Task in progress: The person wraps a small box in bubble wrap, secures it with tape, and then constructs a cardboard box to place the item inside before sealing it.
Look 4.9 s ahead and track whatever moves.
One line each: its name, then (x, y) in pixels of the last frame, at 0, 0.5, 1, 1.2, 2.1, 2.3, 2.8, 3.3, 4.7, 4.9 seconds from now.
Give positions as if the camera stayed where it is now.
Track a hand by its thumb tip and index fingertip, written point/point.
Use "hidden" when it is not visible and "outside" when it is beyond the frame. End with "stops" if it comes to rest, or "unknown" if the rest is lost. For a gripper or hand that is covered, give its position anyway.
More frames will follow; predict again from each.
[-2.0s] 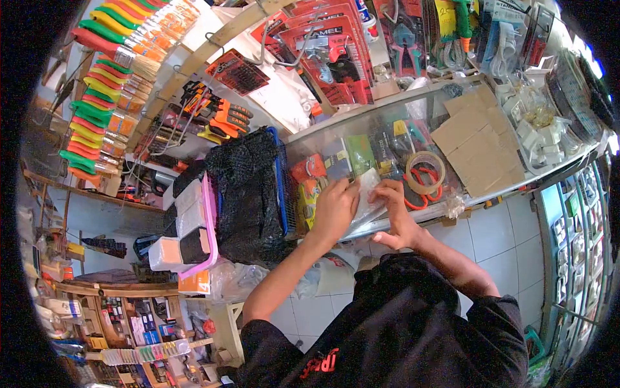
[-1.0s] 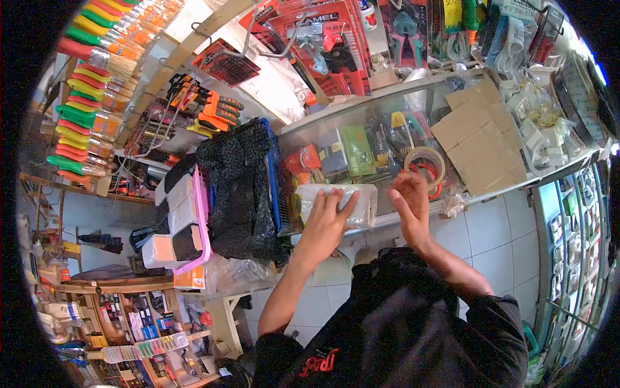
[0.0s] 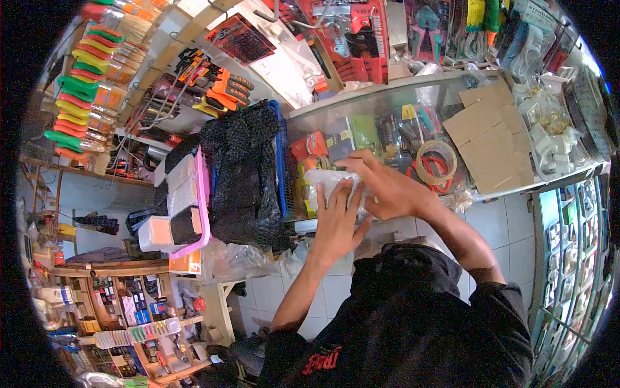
left hand: (367, 217)/(360, 185) (362, 218)/(330, 194) (357, 215)/(336, 182) (344, 200)/(331, 177) (341, 200)/(330, 182) (344, 200)/(324, 182) (347, 201)/(332, 175) (347, 201)/(337, 179) (368, 221)/(367, 197) (370, 221)/(367, 198)
right hand: (364, 198)/(343, 159) (363, 189)/(332, 160) (343, 172)/(311, 147) (339, 173)/(307, 146) (332, 176)/(301, 158) (339, 188)/(303, 174) (347, 190)/(312, 159) (377, 206)/(374, 163) (382, 210)/(386, 175) (378, 195)/(374, 163)

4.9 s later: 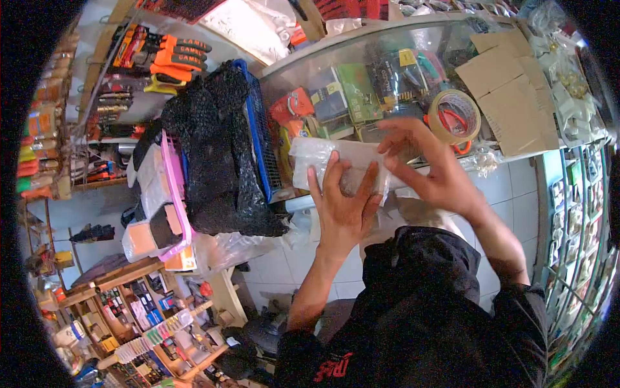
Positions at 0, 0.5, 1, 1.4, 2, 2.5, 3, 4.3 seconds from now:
small box in clear bubble wrap: (341, 169) (338, 170) (336, 172) (335, 171) (335, 171) (335, 170) (342, 167) (368, 154)
left hand: (379, 196)/(373, 167) (380, 195)/(350, 181) (381, 194)/(343, 167) (376, 190)/(337, 163) (380, 191)/(338, 158) (378, 191)/(349, 159) (377, 192)/(351, 166) (363, 189)/(344, 127)
right hand: (392, 167)/(383, 123) (357, 148)/(323, 127) (350, 145)/(321, 124) (349, 143)/(319, 117) (350, 146)/(325, 121) (349, 147)/(326, 117) (356, 121)/(337, 84) (477, 207)/(470, 180)

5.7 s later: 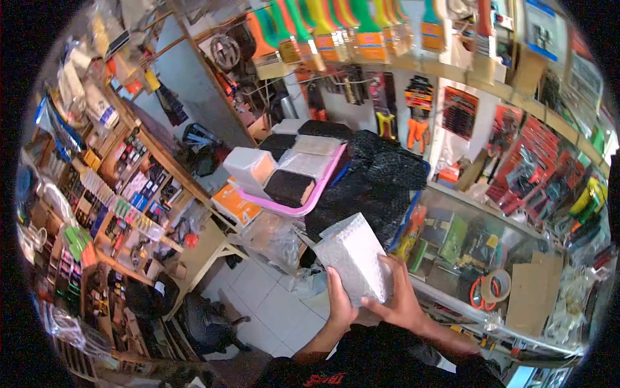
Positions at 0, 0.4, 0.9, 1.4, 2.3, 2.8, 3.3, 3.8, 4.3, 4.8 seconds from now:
small box in clear bubble wrap: (354, 260) (316, 181) (293, 177) (307, 153) (266, 143) stops
brown foldable cardboard box: (530, 308) (530, 308) (530, 308) (530, 308) (530, 308) (530, 308) (530, 308) (530, 308) (528, 300) (544, 290)
left hand: (328, 268)/(343, 258) (259, 218)/(251, 198) (261, 176)/(255, 155) (263, 181)/(250, 156) (261, 182)/(247, 156) (322, 254)/(331, 230) (361, 320)/(376, 318) (421, 349)/(433, 342) (477, 347)/(487, 338) (536, 307)/(539, 285)
right hand: (364, 301)/(384, 257) (319, 205)/(322, 164) (293, 190)/(288, 161) (300, 162)/(299, 134) (271, 135)/(271, 123) (408, 200)/(419, 190) (463, 280)/(472, 273) (521, 316)/(523, 330) (520, 313)/(538, 334) (528, 300)/(540, 303)

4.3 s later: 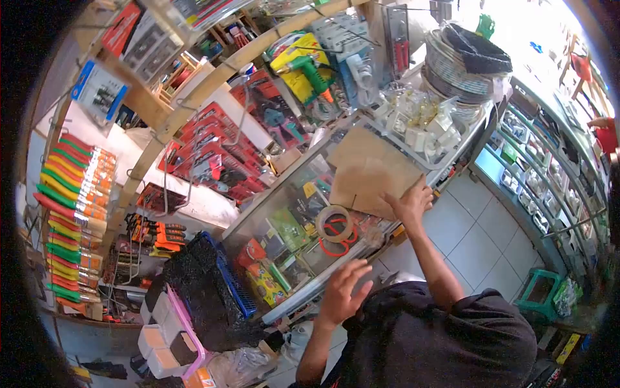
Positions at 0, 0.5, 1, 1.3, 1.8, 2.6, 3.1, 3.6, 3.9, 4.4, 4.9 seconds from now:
brown foldable cardboard box: (373, 187) (368, 169) (367, 177) (364, 178) (392, 180) (382, 261) (378, 293) (377, 310) (370, 328) (358, 367) (347, 384)
left hand: (371, 284)/(369, 269) (379, 188)/(360, 171) (380, 191)/(362, 179) (381, 191)/(365, 179) (358, 207)/(313, 175) (374, 286)/(318, 239) (369, 316)/(327, 271) (359, 317)/(346, 296) (354, 335)/(341, 310) (347, 368)/(342, 349) (333, 381)/(332, 363)
right hand: (386, 196)/(426, 175) (369, 191)/(383, 174) (371, 199)/(395, 176) (368, 192)/(376, 180) (428, 196)/(423, 189) (423, 277)/(406, 250) (409, 290)/(393, 258) (396, 295)/(383, 284) (382, 315)/(374, 298) (371, 345)/(368, 330) (357, 351)/(354, 349)

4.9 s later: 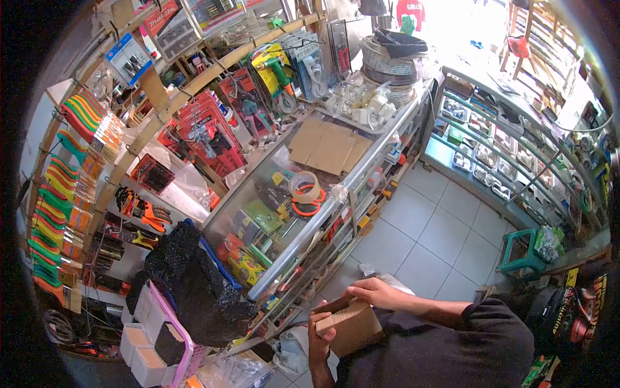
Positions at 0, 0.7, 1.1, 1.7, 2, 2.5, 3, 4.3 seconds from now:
brown foldable cardboard box: (350, 326) (346, 321) (340, 313) (223, 221) (243, 221) (244, 224) stops
roll of packing tape: (304, 186) (304, 186) (304, 186) (304, 186) (304, 186) (302, 185) (300, 207) (300, 305)
left hand: (334, 329)/(328, 313) (333, 328)/(326, 309) (330, 323)/(322, 300) (235, 233)/(211, 226) (257, 235)/(239, 226) (253, 243)/(237, 227) (248, 247)/(236, 226) (275, 294)/(281, 297)
right hand: (349, 291)/(346, 296) (350, 299)/(345, 297) (343, 285)/(341, 287) (352, 242)/(347, 247) (340, 234)/(338, 234) (308, 199)/(304, 188) (314, 224)/(311, 207) (322, 319)/(318, 306)

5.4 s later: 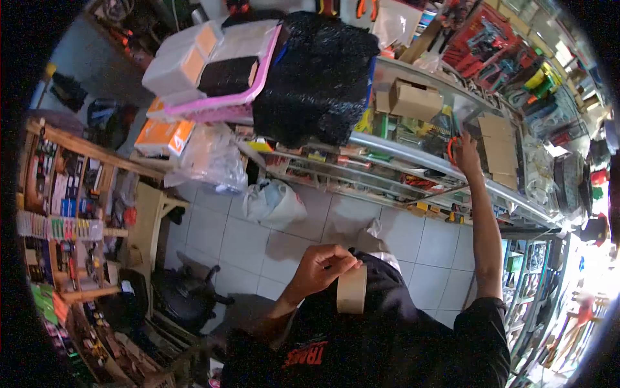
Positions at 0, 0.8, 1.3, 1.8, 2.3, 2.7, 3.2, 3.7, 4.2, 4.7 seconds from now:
roll of packing tape: (352, 288) (331, 279) (331, 280) (328, 282) (333, 285) (336, 286) (340, 288) (345, 288) (358, 273) (378, 223)
orange-handled scissors: (454, 146) (474, 186) (393, 250) (383, 254) (377, 260) (376, 261) (380, 265) (383, 266) (403, 246) (470, 166)
left hand: (352, 261)/(354, 262) (339, 253)/(338, 249) (335, 257)/(336, 256) (331, 259)/(331, 258) (334, 264)/(335, 261) (332, 266)/(336, 261) (335, 269)/(336, 263) (338, 264)/(340, 260) (353, 269)/(342, 219) (384, 243)/(356, 184)
right hand: (455, 145)/(462, 130) (483, 184)/(469, 181) (397, 273)/(394, 241) (387, 278)/(383, 243) (378, 284)/(373, 250) (374, 286)/(374, 252) (380, 289)/(377, 256) (382, 292)/(383, 258) (397, 272)/(394, 232) (461, 164)/(470, 155)

